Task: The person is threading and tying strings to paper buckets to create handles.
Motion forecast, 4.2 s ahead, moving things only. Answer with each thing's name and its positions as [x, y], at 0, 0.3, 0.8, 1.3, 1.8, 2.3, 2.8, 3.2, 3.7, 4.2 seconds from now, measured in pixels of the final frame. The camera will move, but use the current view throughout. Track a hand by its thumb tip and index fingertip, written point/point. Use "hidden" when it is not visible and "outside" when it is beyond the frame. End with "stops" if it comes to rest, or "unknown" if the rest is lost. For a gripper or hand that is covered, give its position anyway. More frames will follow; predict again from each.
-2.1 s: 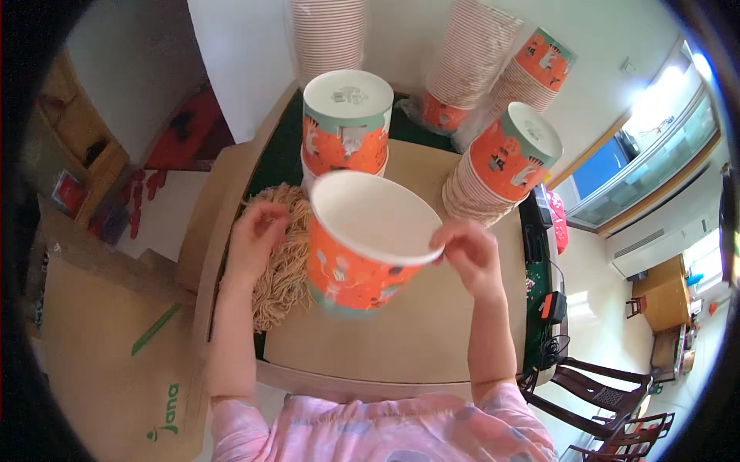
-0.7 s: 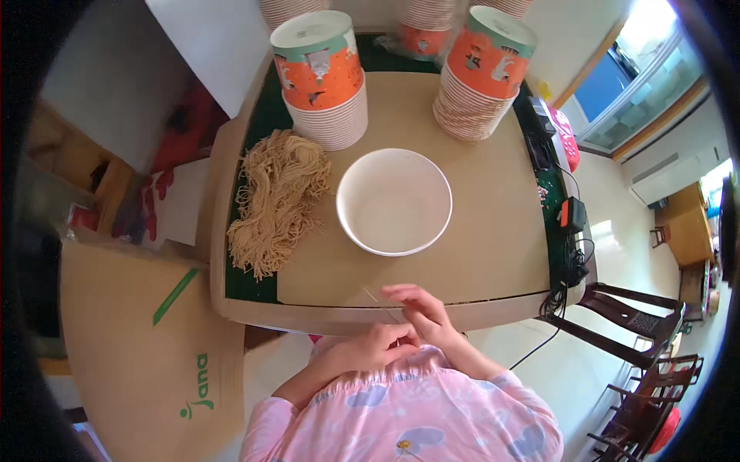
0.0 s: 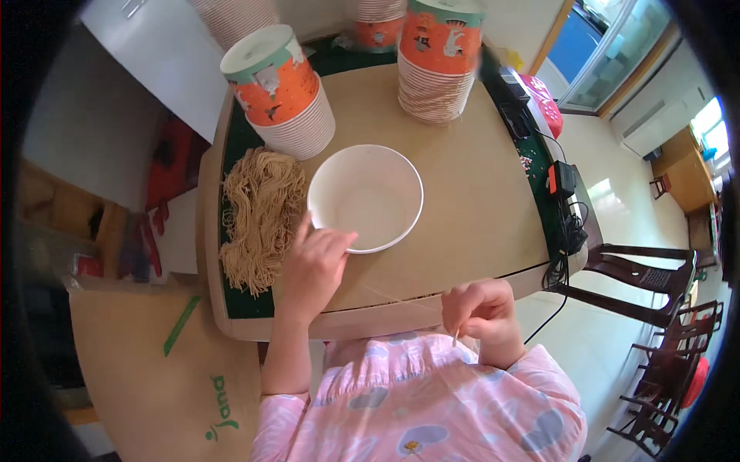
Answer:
orange printed paper bucket: [365, 201] [362, 204] [361, 204] [365, 208] [365, 213] [368, 214] [378, 213] stops
piece of tan string: [456, 335] [399, 263] [395, 257] [402, 272] [404, 241] [407, 238] [418, 230] [426, 237] [420, 236] [410, 261]
left hand: [345, 250]/[351, 235] [384, 251]/[388, 237] [386, 249]/[392, 231] [404, 256]/[408, 233] [410, 246]/[407, 220] [399, 239]/[403, 218] [409, 232]/[408, 228] [417, 242]/[417, 238] [409, 230]/[408, 231] [409, 239]/[406, 222]
right hand: [449, 320]/[451, 321] [410, 251]/[414, 254] [401, 249]/[403, 250] [413, 241]/[412, 238] [418, 243]/[422, 210] [415, 243]/[418, 206] [446, 233]/[443, 214] [450, 236]/[445, 223] [446, 251]/[438, 235] [422, 244]/[421, 208]

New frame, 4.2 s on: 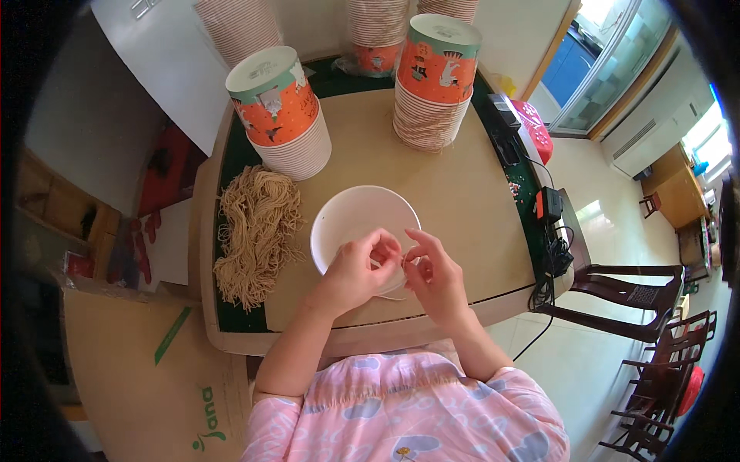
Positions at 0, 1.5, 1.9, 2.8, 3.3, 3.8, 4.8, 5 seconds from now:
orange printed paper bucket: [365, 238] [363, 247] [369, 247] [349, 267] stops
piece of tan string: [398, 284] [367, 308] [369, 308] [379, 327] stops
left hand: [397, 263]/[394, 247] [407, 244]/[398, 267] [413, 252]/[404, 268] [400, 281]/[399, 280] [396, 293]/[399, 289] [394, 293]/[395, 287] stops
right hand: [409, 268]/[409, 234] [403, 271]/[402, 266] [406, 279]/[405, 274] [410, 271]/[409, 270] [406, 278]/[403, 279] [407, 277]/[403, 277] [408, 291]/[411, 282] [408, 290]/[410, 282]

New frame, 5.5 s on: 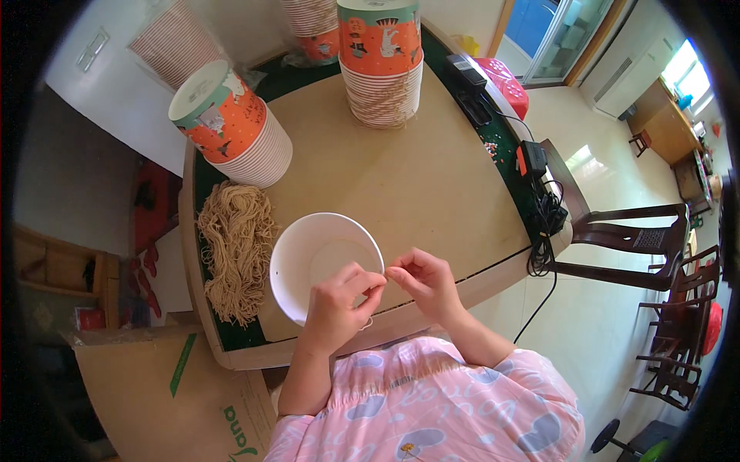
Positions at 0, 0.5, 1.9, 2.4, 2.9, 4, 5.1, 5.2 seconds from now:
left hand: [377, 288]/[380, 282] [376, 286]/[375, 280] [375, 276]/[372, 273] [364, 277]/[364, 278] [363, 274]/[364, 270] [368, 277]/[368, 269] [356, 280]/[354, 275] [358, 281]/[356, 277]
right hand: [388, 271]/[390, 272] [387, 282]/[380, 272] [384, 277]/[383, 273] [383, 281]/[379, 271] [380, 278]/[378, 272] stops

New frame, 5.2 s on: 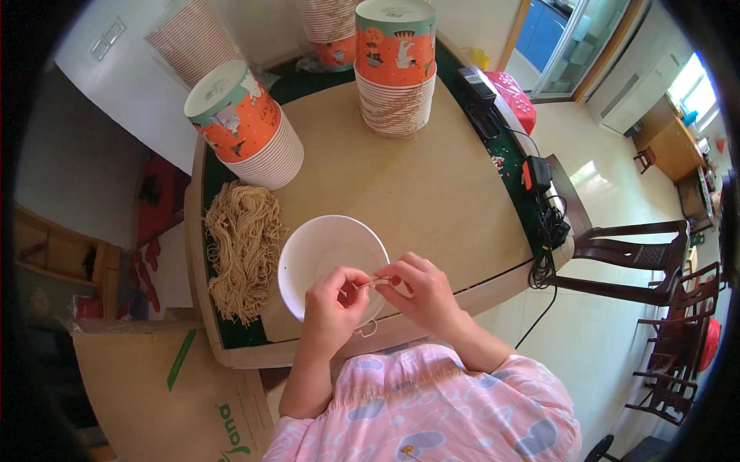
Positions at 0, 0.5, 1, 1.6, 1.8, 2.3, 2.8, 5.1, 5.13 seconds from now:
orange printed paper bucket: [334, 269] [324, 272] [329, 271] [330, 272] [331, 272] [330, 268] [330, 264] [339, 228] [339, 228]
piece of tan string: [372, 330] [373, 329] [372, 330] [379, 328] [377, 328] [375, 321] [371, 322] [332, 225] [331, 227]
left hand: [364, 285]/[362, 281] [368, 289]/[367, 286] [364, 281]/[360, 273] [359, 272]/[357, 274] [359, 272]/[357, 274] [351, 270]/[347, 271] [368, 275]/[364, 275] [305, 285]/[315, 255] [310, 287]/[319, 257]
right hand: [381, 285]/[382, 277] [376, 283]/[375, 277] [375, 281]/[374, 275] [372, 281]/[377, 276] [374, 282]/[376, 277] [375, 279]/[373, 275] [382, 277]/[381, 271] [346, 306]/[332, 293] [345, 310]/[332, 298]

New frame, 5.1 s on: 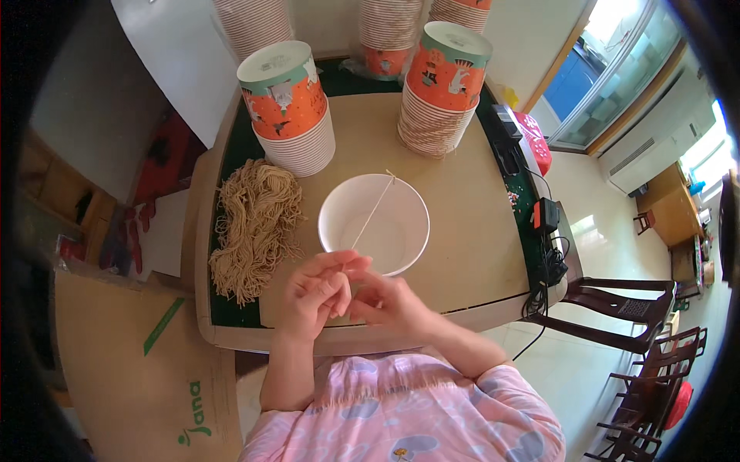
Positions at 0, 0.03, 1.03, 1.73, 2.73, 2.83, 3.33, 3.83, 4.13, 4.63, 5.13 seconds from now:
orange printed paper bucket: [375, 225] [374, 225] [370, 214] [372, 209] [384, 214] [386, 214] [387, 213] [382, 216] [384, 210] [379, 217] [377, 219]
piece of tan string: [368, 222] [367, 223] [366, 248] [368, 243] [384, 243] [385, 244] [385, 241] [390, 246] [390, 239] [392, 242] [391, 250]
left hand: [330, 273]/[345, 246] [334, 276]/[348, 250] [364, 253]/[361, 246] [363, 244]/[370, 226] [387, 264]/[393, 252] [387, 266]/[394, 254] [388, 267]/[395, 249] [394, 266]/[405, 255] [393, 265]/[404, 252] [390, 266]/[400, 251] [402, 266]/[399, 257]
right hand: [358, 303]/[347, 288] [355, 307]/[346, 293] [452, 284]/[444, 278] [405, 295]/[402, 282] [394, 270]/[393, 270] [394, 269]/[393, 268] [401, 266]/[400, 262] [401, 265]/[404, 262] [411, 264]/[418, 257] [405, 261]/[409, 256] [407, 261]/[409, 258]

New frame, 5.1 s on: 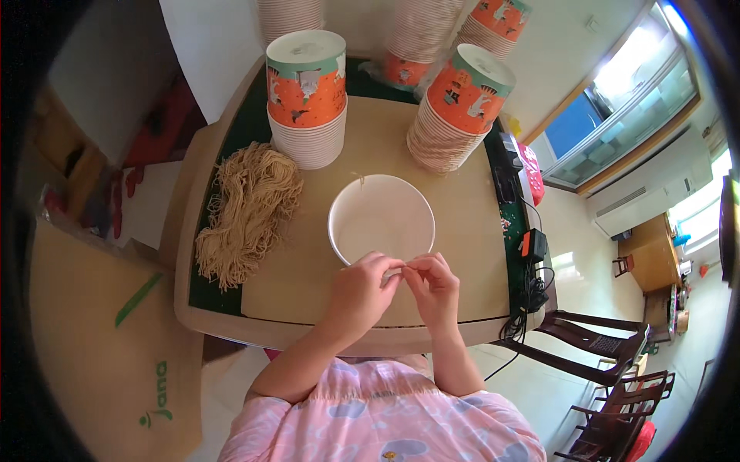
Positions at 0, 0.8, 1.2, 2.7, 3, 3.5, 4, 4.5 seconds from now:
orange printed paper bucket: [382, 224] [383, 226] [383, 228] [362, 257] [364, 261] [357, 259] stops
piece of tan string: [391, 256] [384, 234] [387, 245] [396, 280] [395, 289] stops
left hand: [399, 274]/[398, 264] [398, 273]/[398, 268] [366, 269]/[369, 226] [395, 296]/[396, 290] [393, 288]/[388, 289] [390, 283]/[388, 288] [390, 288]/[387, 287] [387, 291]/[386, 286]
right hand: [404, 270]/[406, 267] [418, 268]/[420, 262] [409, 263]/[412, 261] [400, 282]/[400, 279] [399, 289]/[402, 285] [396, 297]/[398, 283] [401, 292]/[404, 282] [394, 290]/[401, 286]

